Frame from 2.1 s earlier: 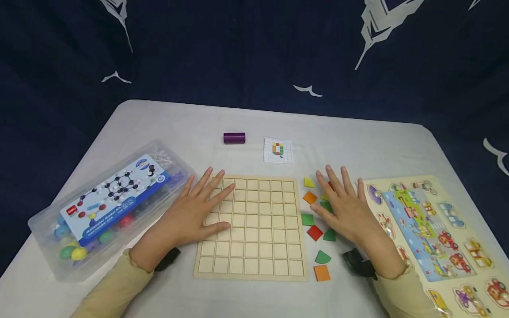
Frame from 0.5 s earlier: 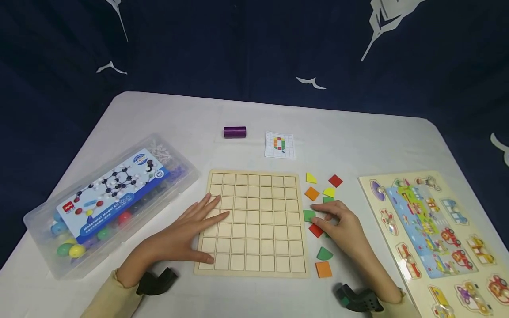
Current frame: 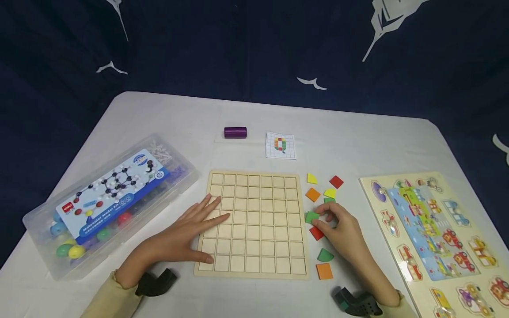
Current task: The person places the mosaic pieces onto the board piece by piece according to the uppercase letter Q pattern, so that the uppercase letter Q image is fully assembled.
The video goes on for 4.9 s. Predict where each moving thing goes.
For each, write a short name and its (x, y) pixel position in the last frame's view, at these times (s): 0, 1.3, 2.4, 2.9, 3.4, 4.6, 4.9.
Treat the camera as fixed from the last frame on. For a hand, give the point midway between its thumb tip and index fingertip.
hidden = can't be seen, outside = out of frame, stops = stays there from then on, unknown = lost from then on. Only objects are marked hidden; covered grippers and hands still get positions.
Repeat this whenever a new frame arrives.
green square tile: (312, 217) (267, 204) stops
green square tile: (329, 201) (329, 201) (329, 201) (330, 203) (332, 205) (268, 218) (268, 218)
right hand: (320, 218) (276, 201) (338, 190) (338, 201) (339, 203) (277, 216) (276, 216)

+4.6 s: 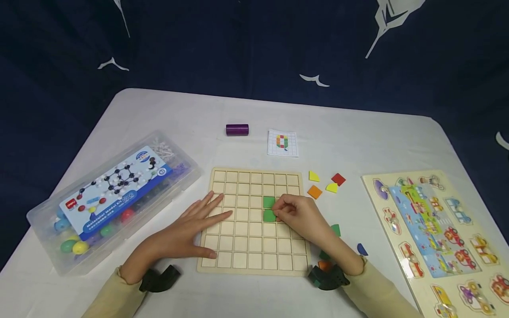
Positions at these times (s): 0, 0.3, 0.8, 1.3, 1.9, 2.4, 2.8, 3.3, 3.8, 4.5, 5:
orange square tile: (315, 192) (315, 192) (315, 192) (314, 192) (313, 193) (312, 192) (297, 182) (250, 188) (243, 198) stops
right hand: (279, 213) (278, 213) (309, 187) (323, 192) (322, 195) (321, 195) (305, 184) (258, 190) (250, 200) (254, 198) (328, 176)

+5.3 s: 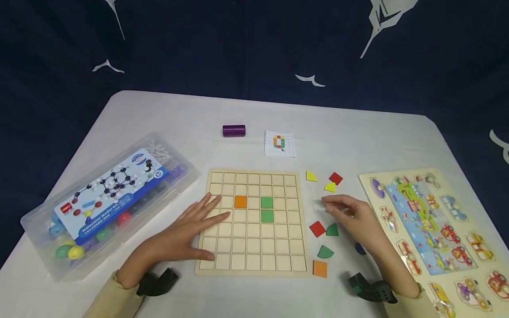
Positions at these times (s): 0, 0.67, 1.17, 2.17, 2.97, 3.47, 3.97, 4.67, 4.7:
orange square tile: (320, 269) (320, 268) (318, 257) (300, 201) (242, 210) (240, 213) stops
right hand: (329, 204) (320, 268) (324, 260) (307, 204) (247, 212) (245, 216) (244, 217) (325, 205) (328, 206)

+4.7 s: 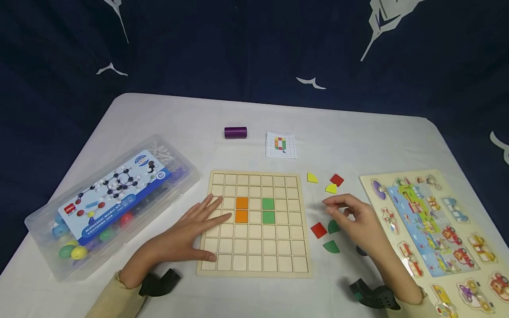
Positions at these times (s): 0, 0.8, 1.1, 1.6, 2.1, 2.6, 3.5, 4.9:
green quarter-circle tile: (332, 247) (332, 247) (331, 245) (333, 245) (305, 224) (248, 219) (243, 230) (242, 229)
right hand: (329, 207) (338, 243) (337, 248) (341, 249) (313, 223) (256, 218) (249, 227) (341, 210)

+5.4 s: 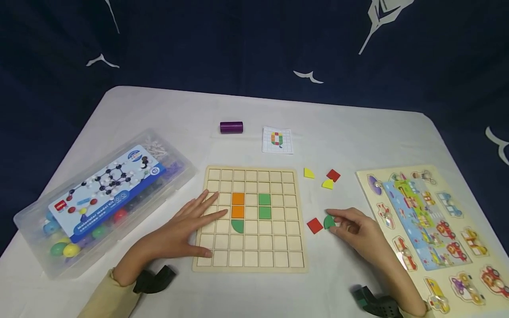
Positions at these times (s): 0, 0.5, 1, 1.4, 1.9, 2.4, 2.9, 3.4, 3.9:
green quarter-circle tile: (329, 222) (332, 221) (323, 220) (284, 221) (265, 227) (264, 228) (267, 226) (264, 225) (262, 226)
right hand: (334, 221) (337, 225) (331, 220) (290, 224) (269, 233) (270, 232) (274, 230) (273, 233) (269, 226)

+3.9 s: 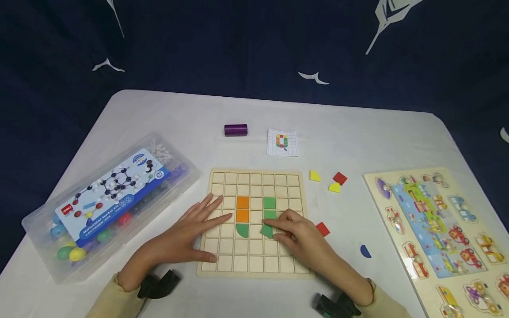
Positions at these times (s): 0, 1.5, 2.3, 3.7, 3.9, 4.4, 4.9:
red square tile: (323, 229) (321, 231) (324, 230) (257, 231) stops
right hand: (274, 230) (325, 222) (330, 232) (265, 227) (265, 229) (292, 198) (348, 176)

